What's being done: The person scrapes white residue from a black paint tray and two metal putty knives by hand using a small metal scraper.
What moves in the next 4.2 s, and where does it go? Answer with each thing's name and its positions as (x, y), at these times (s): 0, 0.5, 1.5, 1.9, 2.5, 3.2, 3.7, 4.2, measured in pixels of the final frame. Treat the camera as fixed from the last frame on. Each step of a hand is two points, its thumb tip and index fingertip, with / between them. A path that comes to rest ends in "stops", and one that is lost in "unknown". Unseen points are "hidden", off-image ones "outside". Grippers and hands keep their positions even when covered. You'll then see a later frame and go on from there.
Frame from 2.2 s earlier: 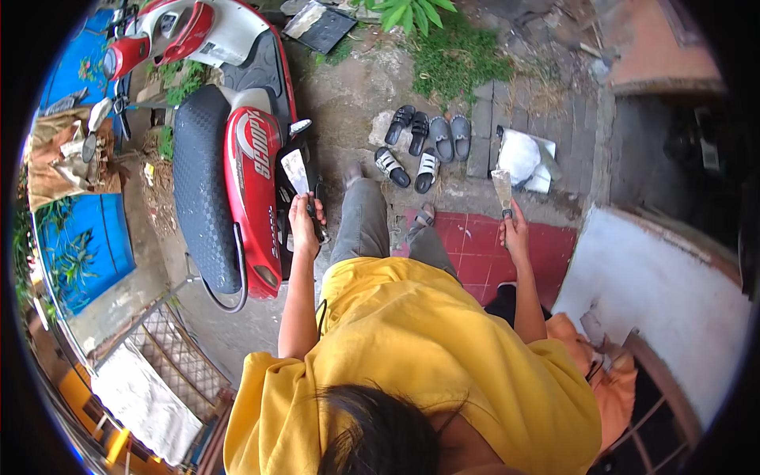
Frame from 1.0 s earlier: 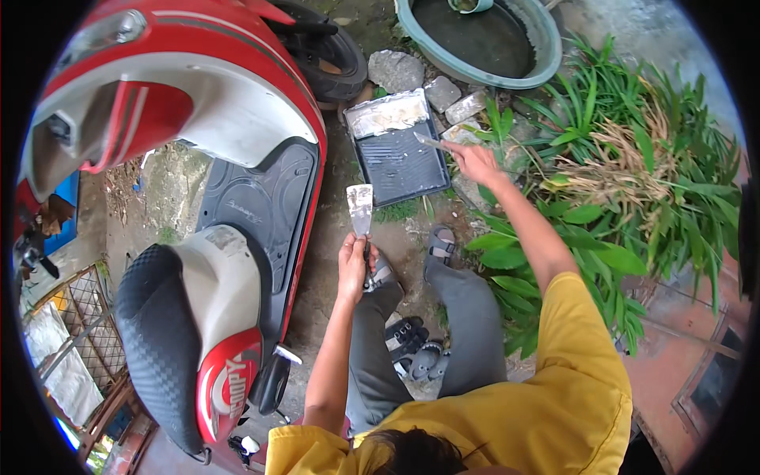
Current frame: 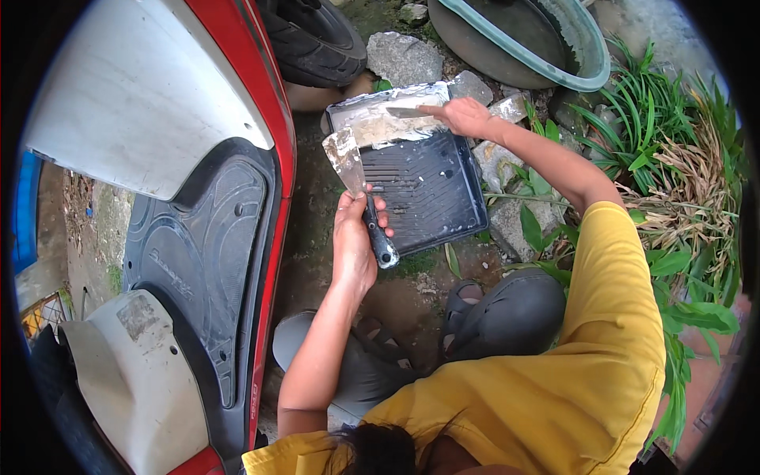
wide putty knife with black handle: (359, 192) (373, 195) (368, 183) (354, 181) (341, 170) (337, 169) (328, 173) (347, 176)
small metal scraper with dark handle: (422, 113) (429, 108) (430, 119) (404, 126) (437, 144) (456, 171) (461, 192) (488, 192)
black paint tray with white residue: (410, 172) (410, 172) (410, 172) (410, 172) (386, 165) (408, 187) (411, 204) (435, 219)
left hand: (362, 190)/(372, 185) (380, 192)/(387, 183) (374, 182)/(381, 175) (360, 179)/(366, 170) (343, 173)/(347, 165) (340, 170)/(345, 159) (332, 174)/(337, 163) (347, 179)/(353, 167)
right hand: (445, 115)/(421, 103) (439, 104)/(417, 97) (440, 117)/(424, 107) (413, 131)/(405, 117) (440, 160)/(454, 152) (466, 183)/(473, 182) (474, 207)/(483, 205) (499, 207)/(511, 200)

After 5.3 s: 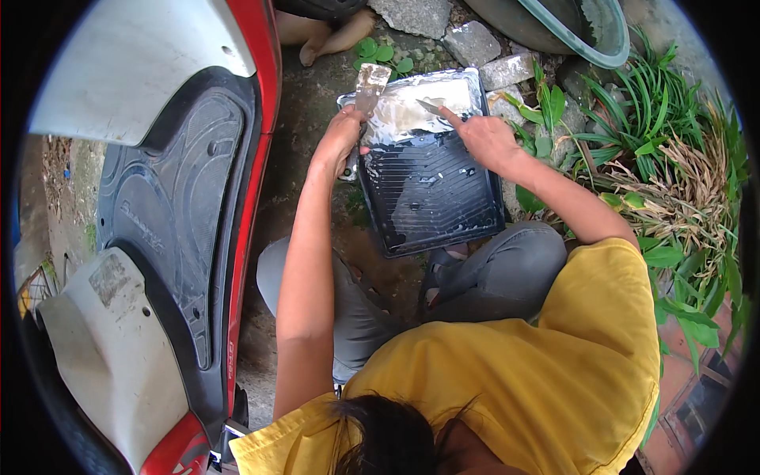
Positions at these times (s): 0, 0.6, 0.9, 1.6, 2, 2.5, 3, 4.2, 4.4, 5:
wide putty knife with black handle: (362, 113) (363, 114) (363, 113) (356, 117) (346, 114) (353, 115) (351, 115) (376, 161) (376, 159) (386, 142)
small metal scraper with dark handle: (446, 114) (450, 116) (452, 111) (451, 120) (444, 116) (439, 116) (429, 114) (435, 126) (433, 128) (458, 122)
left hand: (361, 113)/(370, 109) (362, 118)/(371, 112) (360, 117)/(370, 112) (355, 119)/(364, 116) (346, 117)/(354, 114) (355, 118)/(362, 117) (352, 116)/(359, 117) (370, 164)/(369, 174) (369, 163)/(368, 172) (380, 147)/(383, 154)
right hand: (473, 132)/(447, 103) (484, 134)/(452, 102) (478, 122)/(447, 94) (464, 128)/(448, 106) (464, 125)/(443, 105) (463, 123)/(438, 104) (456, 114)/(425, 104) (451, 130)/(434, 114) (447, 133)/(430, 116) (469, 134)/(462, 112)

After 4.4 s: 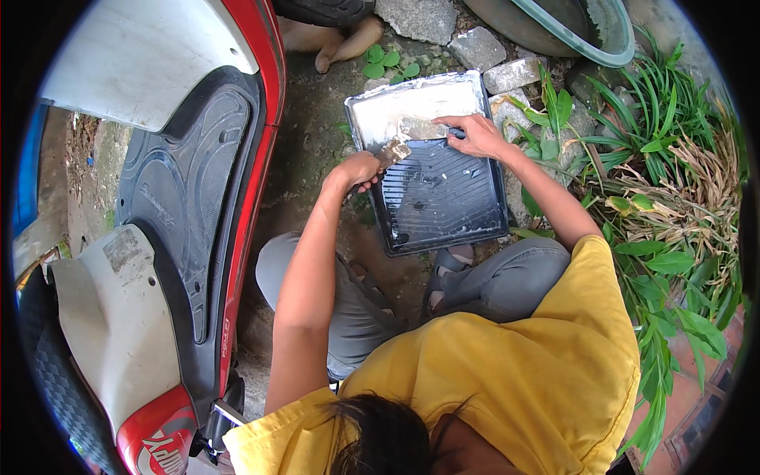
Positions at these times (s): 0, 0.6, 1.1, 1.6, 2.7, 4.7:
wide putty knife with black handle: (385, 159) (393, 142) (390, 127) (409, 144) (428, 171) (422, 147)
small metal scraper with dark handle: (441, 131) (462, 124) (458, 103) (469, 122) (461, 165) (468, 144)
left hand: (378, 163)/(377, 172) (387, 146)/(390, 153) (384, 128)/(390, 138) (400, 143)/(401, 154) (425, 170)/(424, 174) (420, 145)/(423, 160)
right hand: (453, 135)/(438, 119) (473, 135)/(467, 113) (479, 125)/(470, 102) (489, 134)/(469, 115) (471, 184)/(454, 157) (485, 169)/(468, 142)

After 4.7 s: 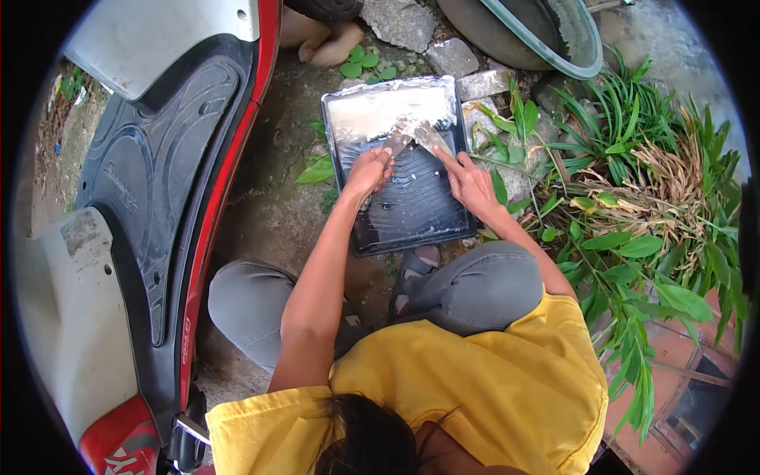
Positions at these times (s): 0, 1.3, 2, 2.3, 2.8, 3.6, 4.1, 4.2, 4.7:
wide putty knife with black handle: (392, 147) (390, 168) (388, 163) (388, 162) (385, 162) (385, 159) (367, 149) (361, 140) (347, 134)
small metal scraper with dark handle: (437, 145) (422, 167) (443, 146) (435, 110) (425, 111) (422, 116) (410, 115) (410, 120) (427, 125)
left hand: (390, 145)/(392, 160) (386, 166)/(386, 181) (384, 165)/(382, 180) (382, 163)/(381, 176) (381, 163)/(379, 169) (382, 158)/(379, 166) (364, 148)/(363, 165) (357, 141)/(357, 158) (343, 136)/(345, 151)
right hand: (453, 171)/(438, 143) (434, 185)/(421, 162) (454, 155)/(440, 139) (454, 114)/(439, 101) (452, 115)/(428, 102) (431, 115)/(413, 109) (426, 117)/(407, 109) (425, 122)/(408, 111) (437, 122)/(428, 108)

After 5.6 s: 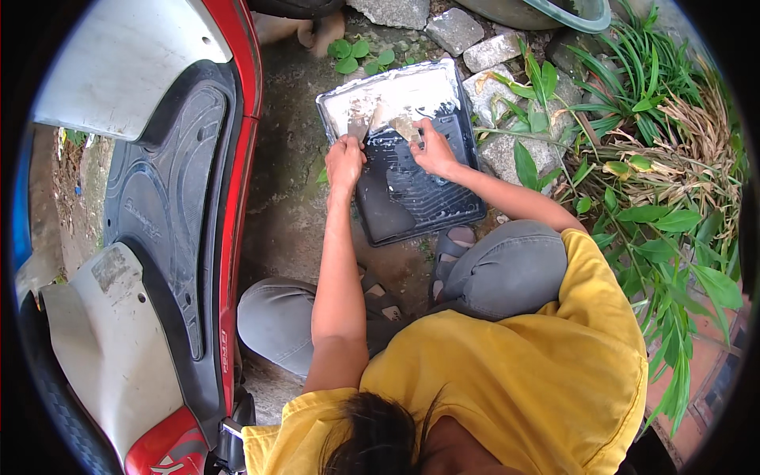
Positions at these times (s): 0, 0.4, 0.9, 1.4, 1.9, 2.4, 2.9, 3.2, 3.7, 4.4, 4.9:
small metal scraper with dark handle: (412, 135) (407, 140) (406, 129) (411, 135) (410, 117) (407, 115) (406, 118) (404, 123) (393, 115) (400, 97) (393, 109)
left hand: (349, 136)/(359, 147) (349, 143)/(352, 153) (352, 144)/(357, 153) (355, 141)/(361, 151) (356, 133)/(357, 142) (349, 129)/(349, 135) (349, 129)/(352, 139) (351, 128)/(356, 140) (354, 128)/(358, 140) (358, 129)/(365, 141) (359, 130)/(366, 142)
right hand: (412, 141)/(416, 122) (400, 144)/(409, 127) (398, 135)/(409, 117) (410, 140)/(414, 118) (412, 122)/(413, 103) (409, 121)/(411, 103) (402, 122)/(404, 104) (397, 121)/(397, 104) (413, 124)/(396, 108) (421, 110)/(403, 93) (411, 115)/(394, 103)

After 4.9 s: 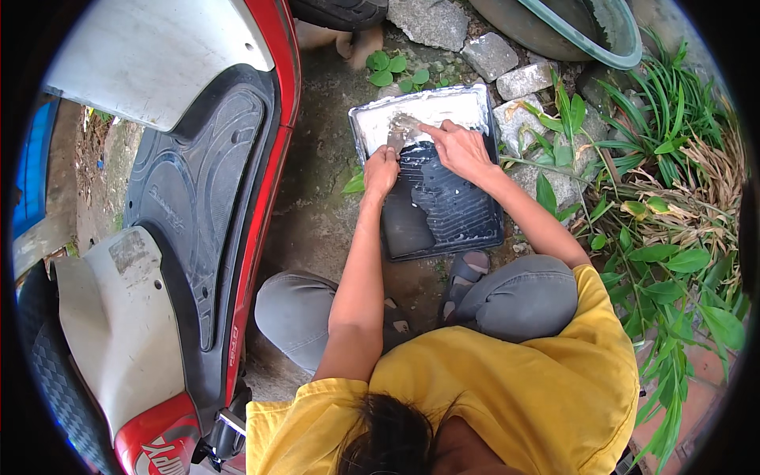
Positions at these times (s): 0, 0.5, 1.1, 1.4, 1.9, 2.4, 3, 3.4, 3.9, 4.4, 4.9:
wide putty knife with black handle: (394, 142) (433, 181) (431, 184) (434, 183) (433, 178) stops
small metal scraper with dark handle: (424, 128) (479, 178) (462, 182) (465, 186) (473, 176) (481, 204) (476, 177) (471, 181) (458, 177) (464, 182) (466, 164)
left hand: (388, 145)/(394, 157) (428, 184)/(425, 187) (429, 185)/(427, 187) (429, 184)/(427, 185) (429, 178)/(426, 192) stops
right hand: (441, 137)/(425, 122) (491, 194)/(474, 173) (472, 203)/(458, 173) (475, 208)/(461, 183) (482, 189)/(474, 170) (489, 200)/(481, 185) (482, 191)/(474, 173) (478, 194)/(467, 175) (469, 185)/(459, 168) (470, 196)/(460, 176) (476, 176)/(466, 163)

